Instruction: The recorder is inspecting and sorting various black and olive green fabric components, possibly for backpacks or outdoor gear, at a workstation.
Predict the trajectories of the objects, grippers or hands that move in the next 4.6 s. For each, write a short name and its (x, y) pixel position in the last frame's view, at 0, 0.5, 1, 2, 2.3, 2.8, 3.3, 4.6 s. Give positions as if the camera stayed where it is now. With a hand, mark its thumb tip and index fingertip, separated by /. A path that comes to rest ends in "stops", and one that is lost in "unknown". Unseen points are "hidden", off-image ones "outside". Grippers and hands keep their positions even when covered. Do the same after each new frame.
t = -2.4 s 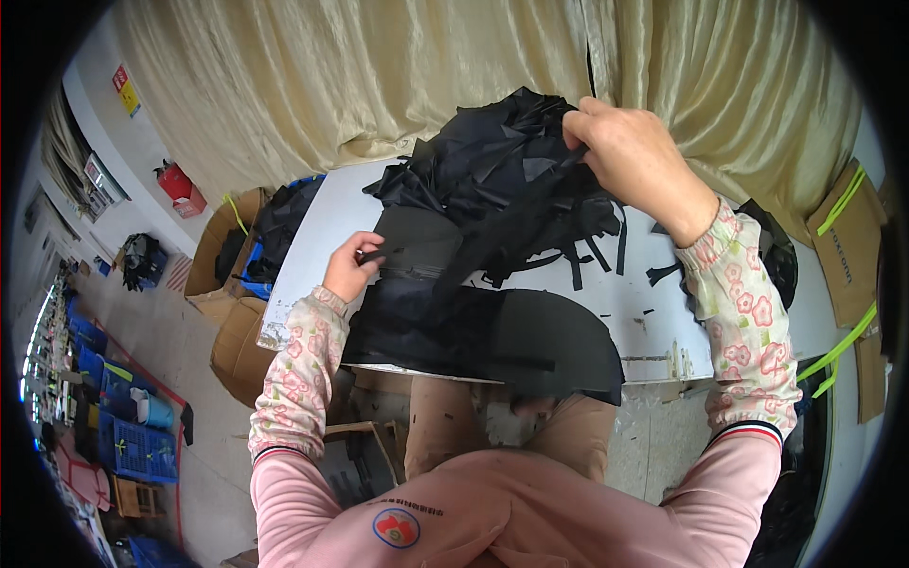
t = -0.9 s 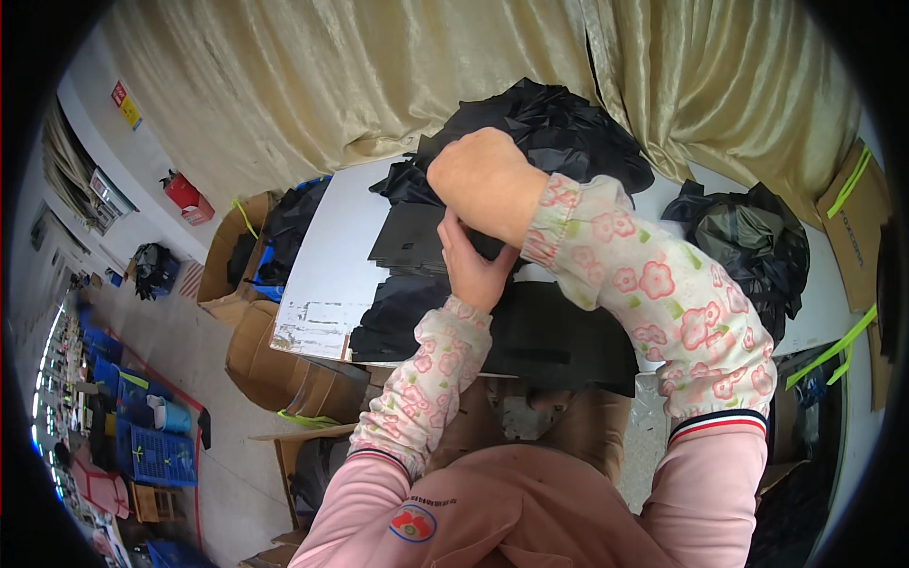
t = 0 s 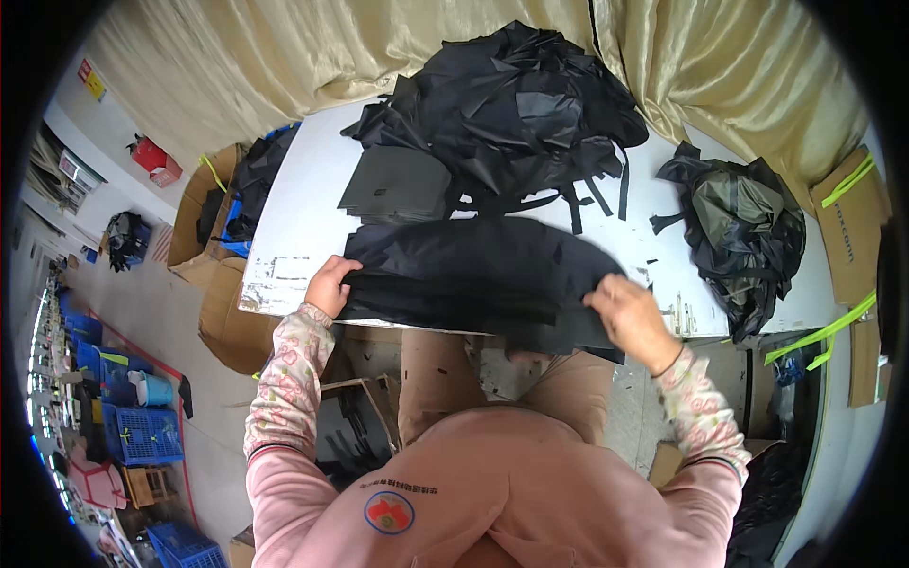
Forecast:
long black fabric panel: (476, 263) (476, 283) (461, 280) stops
dark grey stiff panel with strap: (398, 182) (398, 182) (398, 182) (410, 181) (465, 183) (487, 209) (527, 280) (556, 292)
left hand: (344, 285)/(357, 266) (339, 294)/(363, 277) (354, 238)/(375, 213) (385, 203)/(392, 184) (423, 243)/(423, 204) (404, 243)/(444, 209) (291, 229)/(285, 211) (537, 323)/(544, 315)
right hand: (607, 307)/(598, 299) (559, 363)/(545, 325) (501, 303)/(489, 251) (471, 259)/(475, 260) (456, 253)/(464, 258) (533, 285)/(502, 227) (577, 304)/(579, 288) (608, 316)/(614, 299)

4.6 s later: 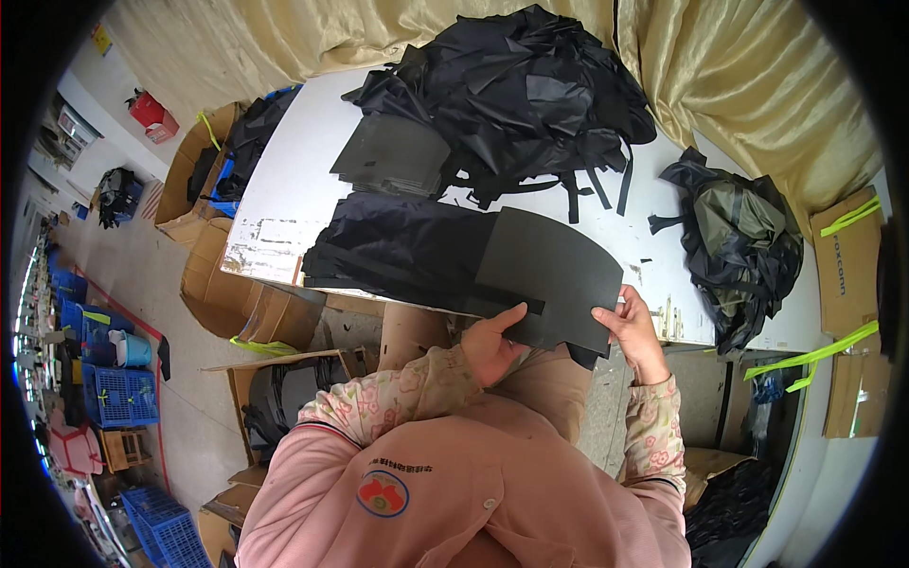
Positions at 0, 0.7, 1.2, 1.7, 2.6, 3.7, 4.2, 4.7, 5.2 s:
long black fabric panel: (440, 258) (440, 258) (440, 258) (440, 258) (440, 258) (335, 321) (251, 397) (233, 460) (216, 463)
dark grey stiff panel with strap: (548, 278) (548, 281) (542, 275) (543, 276) (543, 276) (558, 318) (465, 329) (308, 399) (249, 420)
stack of black fabric and grey panels: (454, 273) (454, 273) (454, 273) (454, 273) (454, 273) (375, 335) (268, 401) (247, 443) (222, 442)
left hand: (524, 308)/(533, 300) (529, 396)/(548, 373) (523, 345)/(549, 305) (518, 350)/(544, 311) (513, 351)/(535, 309) (443, 311)/(481, 313) (330, 338)/(346, 319) (284, 436)/(286, 428) (254, 469)/(265, 462)
right hand: (598, 309)/(606, 293) (604, 296)/(609, 287) (607, 285)/(600, 301) (610, 288)/(604, 298) (608, 304)/(597, 304) (630, 337)/(627, 326) (552, 338)/(566, 262) (308, 391)/(292, 336) (235, 406)/(217, 369)

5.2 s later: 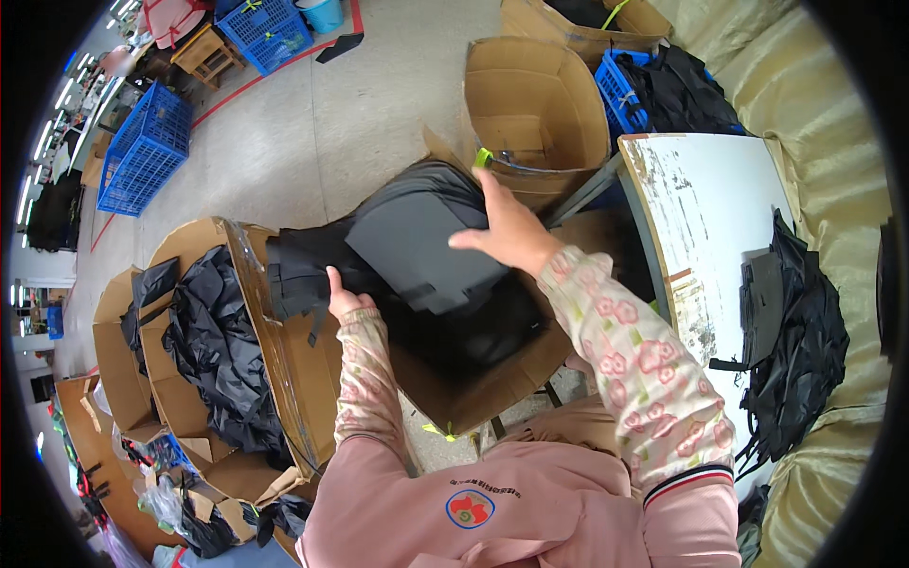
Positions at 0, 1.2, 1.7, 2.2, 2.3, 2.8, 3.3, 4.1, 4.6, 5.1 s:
long black fabric panel: hidden (752, 392) (747, 402) (747, 436) (738, 441) (750, 410) (763, 462) (825, 432) (715, 422) (709, 422)
left hand: (332, 266)/(345, 268) (641, 261)/(646, 247) (728, 329)/(745, 302) (738, 410)/(745, 394) (733, 418)/(737, 406) (771, 307)/(776, 292) (734, 431)/(773, 414) (746, 345)/(750, 334) (678, 348)/(691, 355) (683, 305)/(689, 305)
right hand: (462, 244)/(488, 180) (730, 425)/(732, 422) (739, 415)/(750, 410) (745, 457)/(744, 456) (738, 467)/(738, 464) (721, 479)/(726, 477) (777, 484)/(787, 475) unknown

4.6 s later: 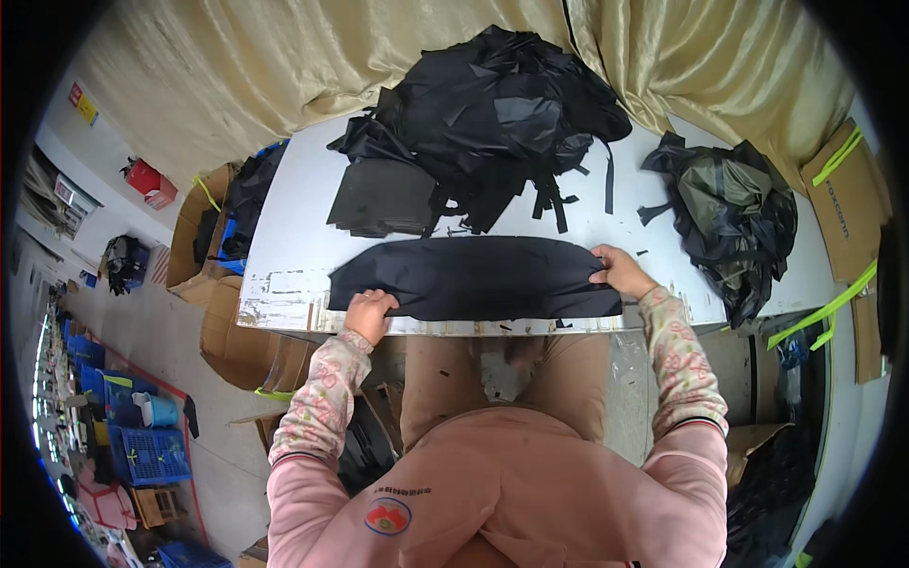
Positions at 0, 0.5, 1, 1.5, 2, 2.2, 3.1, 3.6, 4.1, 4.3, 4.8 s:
long black fabric panel: (476, 278) (474, 286) (447, 289) stops
dark grey stiff panel with strap: (384, 196) (384, 196) (384, 196) (384, 196) (383, 198) (380, 184) (460, 205) (527, 279) (539, 287) (534, 291) (532, 290)
left hand: (381, 321)/(389, 309) (351, 305)/(355, 298) (354, 279)/(349, 296) (361, 246)/(356, 217) (367, 245)/(361, 217) (370, 225)/(359, 203) (391, 259)/(421, 220) (302, 287)/(297, 278) (416, 324)/(426, 328) (511, 329)/(528, 328) (516, 322)/(526, 317)
right hand: (588, 282)/(581, 262) (536, 361)/(526, 315) (467, 305)/(456, 264) (425, 280)/(427, 283) (425, 267)/(427, 269) (432, 270)/(434, 271) (510, 261)/(484, 222) (570, 290)/(572, 277) (585, 298)/(586, 288) (585, 299)/(583, 289) (579, 307)/(586, 290)

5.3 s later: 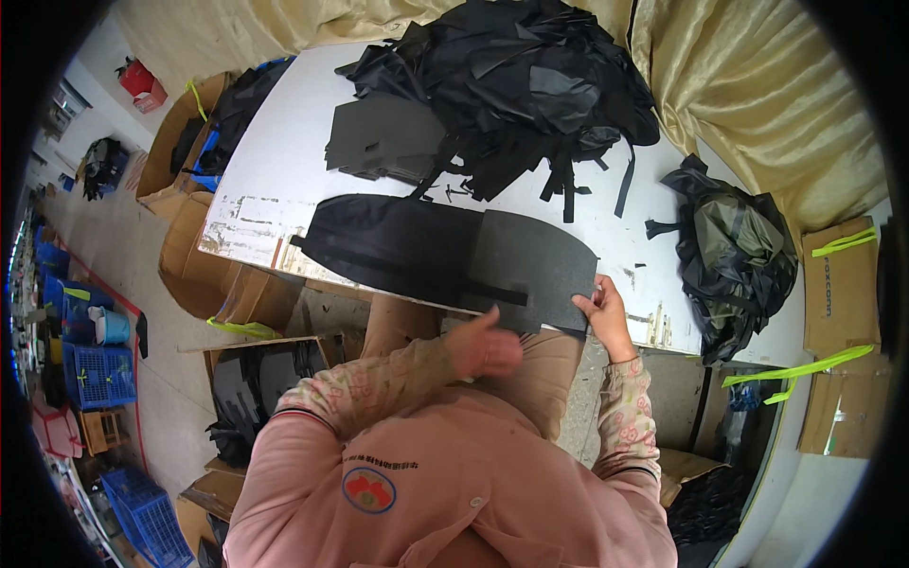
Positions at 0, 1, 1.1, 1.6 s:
black fabric piece with straps: hidden (553, 97) (553, 97) (558, 159)
left hand: (506, 326)/(519, 341) (508, 356)/(530, 315) stops
right hand: (578, 300)/(587, 284) (557, 105)/(561, 79) (560, 105)/(565, 80) (554, 160)/(560, 154)

